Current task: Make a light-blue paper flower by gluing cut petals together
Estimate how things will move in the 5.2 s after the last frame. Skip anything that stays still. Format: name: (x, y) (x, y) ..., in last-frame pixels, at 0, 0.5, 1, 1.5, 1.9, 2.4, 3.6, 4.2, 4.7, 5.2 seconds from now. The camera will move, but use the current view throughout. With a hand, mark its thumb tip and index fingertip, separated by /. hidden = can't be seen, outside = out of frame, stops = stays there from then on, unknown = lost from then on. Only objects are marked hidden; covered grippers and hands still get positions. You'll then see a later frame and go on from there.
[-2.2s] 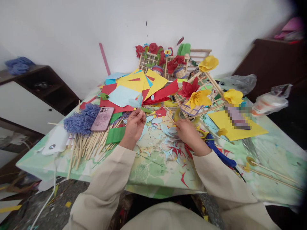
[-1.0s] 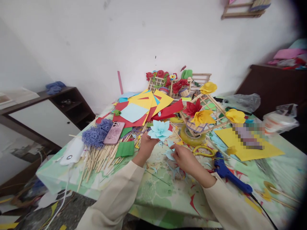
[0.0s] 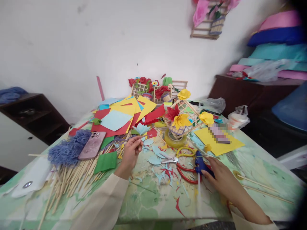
light-blue paper flower on wire stem: (141, 130) (140, 129) (144, 131) (150, 136) (155, 137) (157, 140) (157, 140) (156, 139) (156, 137) (148, 133)
blue hot glue gun: (201, 165) (202, 165) (197, 166) (167, 176) (170, 159) (171, 159) (172, 160) (172, 160) (171, 160) (189, 156)
left hand: (142, 140)/(142, 138) (144, 140)/(142, 138) (149, 143)/(146, 142) (151, 147)/(149, 147) (154, 149)/(152, 149) (156, 151)/(154, 152) (155, 152)/(155, 153) (155, 150)/(154, 152) (155, 149)/(154, 150) (150, 145)/(148, 145)
right hand: (203, 170)/(204, 159) (208, 171)/(203, 163) (195, 173)/(193, 159) (165, 178)/(163, 168) (165, 166)/(169, 165) (165, 165)/(170, 165) (166, 164)/(171, 167) (166, 164)/(173, 168) (166, 164)/(172, 168) (185, 163)/(193, 164)

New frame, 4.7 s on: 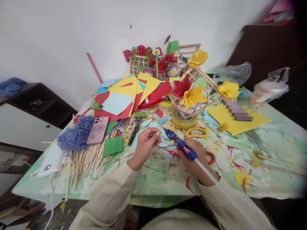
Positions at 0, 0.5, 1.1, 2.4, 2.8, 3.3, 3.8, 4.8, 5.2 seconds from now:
light-blue paper flower on wire stem: (161, 119) (152, 115) (154, 125) (137, 112) (133, 110) (134, 111) (137, 113) (147, 115) (147, 116)
blue hot glue gun: (181, 145) (202, 139) (203, 139) (201, 155) stops
light-blue paper petal: (165, 134) (165, 134) (165, 134) (165, 134) (165, 134) (163, 133) (164, 128) (154, 118) (152, 115)
left hand: (161, 132)/(160, 133) (155, 128)/(153, 128) (156, 131)/(156, 128) (146, 124)/(144, 121) (142, 122)/(140, 120) (142, 123)/(141, 121) (145, 123)/(143, 121) (152, 127)/(150, 125) (153, 128)/(152, 126)
right hand: (175, 148)/(182, 152) (197, 145)/(206, 146) (206, 146)/(207, 143) unknown

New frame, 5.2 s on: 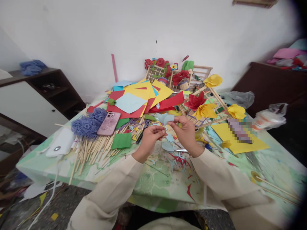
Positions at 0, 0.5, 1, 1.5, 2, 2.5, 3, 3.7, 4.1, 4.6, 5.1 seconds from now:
light-blue paper flower on wire stem: (163, 119) (166, 119) (167, 118) (168, 118) (166, 120) (171, 127) (164, 118) (157, 114) (159, 114) (164, 118) (158, 113)
blue hot glue gun: (209, 162) (209, 162) (209, 162) (209, 162) (209, 162) (209, 162) (209, 160) (210, 158) (223, 159) (199, 160) (194, 149)
left hand: (167, 131)/(165, 129) (167, 132)/(166, 130) (168, 132)/(166, 131) (168, 133)/(166, 131) (169, 132)/(167, 130) (165, 133)/(167, 132) (165, 130)/(162, 128) (161, 126)/(160, 126) (161, 126)/(159, 126) (167, 131)/(164, 130) (163, 127)/(160, 126)
right hand: (169, 122)/(169, 122) (171, 121)/(171, 122) (171, 120)/(173, 122) (171, 121)/(172, 121) (172, 122)/(174, 120) (179, 133)/(178, 131) (193, 135)/(191, 135) (215, 168)/(213, 157) (222, 168)/(224, 159) (193, 165)/(192, 154) (195, 156)/(197, 153)

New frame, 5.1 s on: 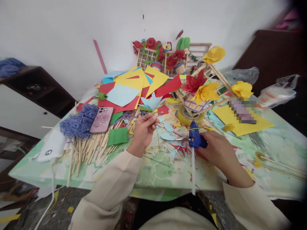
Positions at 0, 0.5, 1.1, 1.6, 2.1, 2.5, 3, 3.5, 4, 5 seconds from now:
blue hot glue gun: (195, 137) (197, 140) (199, 143) stops
light-blue paper petal: (167, 137) (167, 137) (164, 135) (164, 125) (166, 113) (159, 111) (159, 111) hidden hidden hidden
right hand: (197, 144)/(199, 140) (181, 139)/(184, 139) (169, 138)/(170, 137) (173, 133)/(171, 133) (169, 117)/(165, 111) (165, 110)/(168, 115) (162, 111)/(167, 113) (161, 108)/(166, 110) (161, 108)/(164, 110) (159, 107)/(159, 103)

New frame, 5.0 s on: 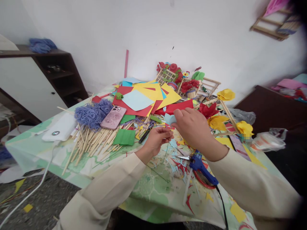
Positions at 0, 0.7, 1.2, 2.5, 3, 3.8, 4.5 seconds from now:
light-blue paper flower on wire stem: (170, 119) (173, 117) (177, 129) (183, 135) (186, 138) (170, 119) (151, 102)
left hand: (175, 133)/(171, 133) (174, 132)/(170, 130) (177, 136)/(174, 135) (182, 147)/(178, 143) (179, 145)/(180, 144) (175, 134)/(172, 134) (158, 119)/(154, 115)
right hand: (177, 122)/(177, 119) (177, 138)/(168, 129) (182, 148)/(175, 144) (182, 139)/(182, 135) (187, 140)/(184, 139) (186, 139)/(183, 138) (202, 168)/(205, 160)

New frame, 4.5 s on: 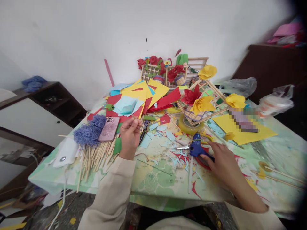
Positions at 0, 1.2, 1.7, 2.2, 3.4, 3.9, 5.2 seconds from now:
light-blue paper flower on wire stem: (127, 107) (156, 119) (164, 122) (164, 123) (165, 123) (165, 122) (129, 107)
blue hot glue gun: (198, 149) (201, 157) (183, 149) (180, 147) (181, 147) (181, 147) (195, 153)
left hand: (140, 121)/(135, 118) (161, 133)/(159, 131) (167, 135)/(165, 135) (167, 136)/(165, 135) (167, 136)/(164, 135) (166, 136)/(164, 135) (136, 118)/(134, 118)
right hand: (202, 153)/(204, 144) (191, 162)/(194, 154) (177, 154)/(183, 155) (173, 152)/(180, 153) (173, 152)/(182, 154) (173, 152)/(183, 154) (185, 128)/(186, 132)

